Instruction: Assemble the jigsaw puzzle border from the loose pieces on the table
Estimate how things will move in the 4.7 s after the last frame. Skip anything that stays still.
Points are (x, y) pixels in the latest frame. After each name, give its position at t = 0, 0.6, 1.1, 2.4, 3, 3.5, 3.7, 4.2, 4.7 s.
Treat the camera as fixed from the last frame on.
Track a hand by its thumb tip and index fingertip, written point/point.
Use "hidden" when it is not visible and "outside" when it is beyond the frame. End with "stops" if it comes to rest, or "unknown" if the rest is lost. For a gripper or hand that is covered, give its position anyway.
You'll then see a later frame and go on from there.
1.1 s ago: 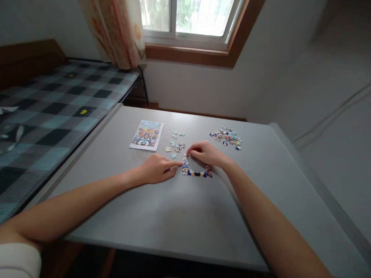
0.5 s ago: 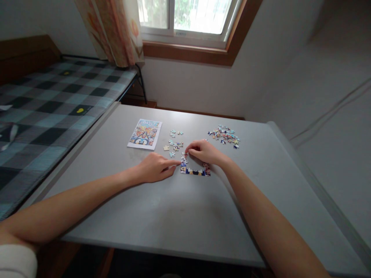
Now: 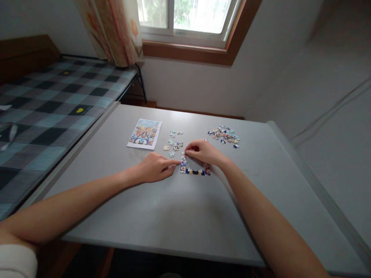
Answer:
left hand: (175, 167)/(181, 164) (174, 167)/(181, 164) (174, 167)/(181, 164) (174, 167)/(180, 164) (173, 162)/(180, 154) (185, 172)/(189, 159) (181, 165)/(185, 154) (181, 168)/(185, 162) (181, 168)/(185, 162)
right hand: (187, 153)/(185, 155) (191, 152)/(185, 154) (183, 153)/(185, 154) (213, 147)/(212, 149) (210, 150)/(208, 150) stops

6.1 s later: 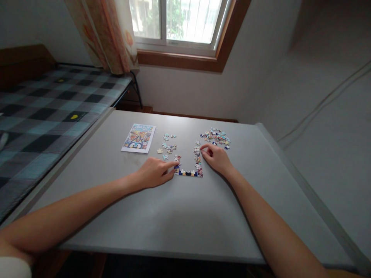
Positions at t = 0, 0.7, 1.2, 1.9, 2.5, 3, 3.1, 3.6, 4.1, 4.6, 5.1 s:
left hand: (174, 171)/(179, 164) (174, 171)/(179, 165) (174, 171)/(179, 164) (174, 171)/(179, 164) (174, 171)/(179, 164) (174, 171)/(179, 164) (174, 171)/(179, 164) (169, 159)/(172, 152) (162, 152)/(159, 152) (161, 149)/(164, 146) (174, 173)/(179, 168)

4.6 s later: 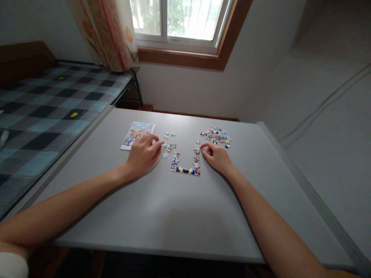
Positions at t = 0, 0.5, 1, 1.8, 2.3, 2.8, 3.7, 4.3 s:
left hand: (160, 148)/(163, 145) (174, 172)/(179, 166) stops

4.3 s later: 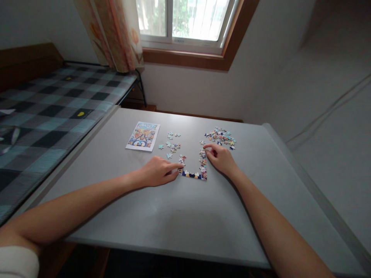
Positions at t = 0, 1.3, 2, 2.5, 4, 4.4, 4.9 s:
dark multicolored puzzle piece: (174, 150) (174, 150) (174, 150) (174, 150) (175, 150) (174, 152) (203, 141)
right hand: (207, 151)/(204, 150) (207, 151)/(203, 150) (207, 152)/(203, 150) (207, 152)/(203, 150) (178, 152)/(179, 152) (177, 153)/(177, 151) (205, 142)/(204, 141)

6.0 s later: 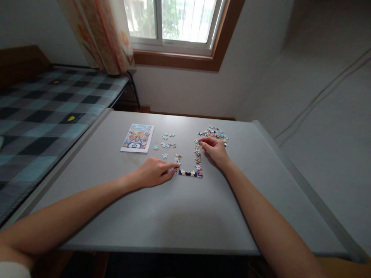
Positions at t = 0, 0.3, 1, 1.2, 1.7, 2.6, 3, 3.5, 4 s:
dark multicolored puzzle piece: (198, 141) (198, 142) (197, 141) (197, 142) (197, 142) (194, 147) (193, 149) stops
right hand: (200, 142)/(199, 142) (199, 143)/(197, 143) (199, 143)/(197, 143) (199, 143)/(197, 143) (199, 144)/(197, 143) (197, 146)/(194, 146) stops

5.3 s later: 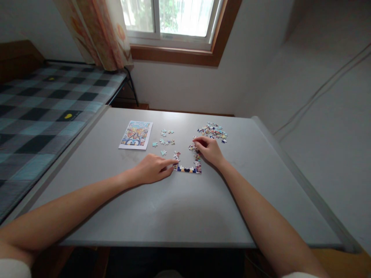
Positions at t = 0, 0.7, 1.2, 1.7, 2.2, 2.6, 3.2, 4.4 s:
dark multicolored puzzle piece: (191, 148) (191, 148) (191, 148) (196, 138) (196, 138) (196, 138) (195, 141) (194, 142)

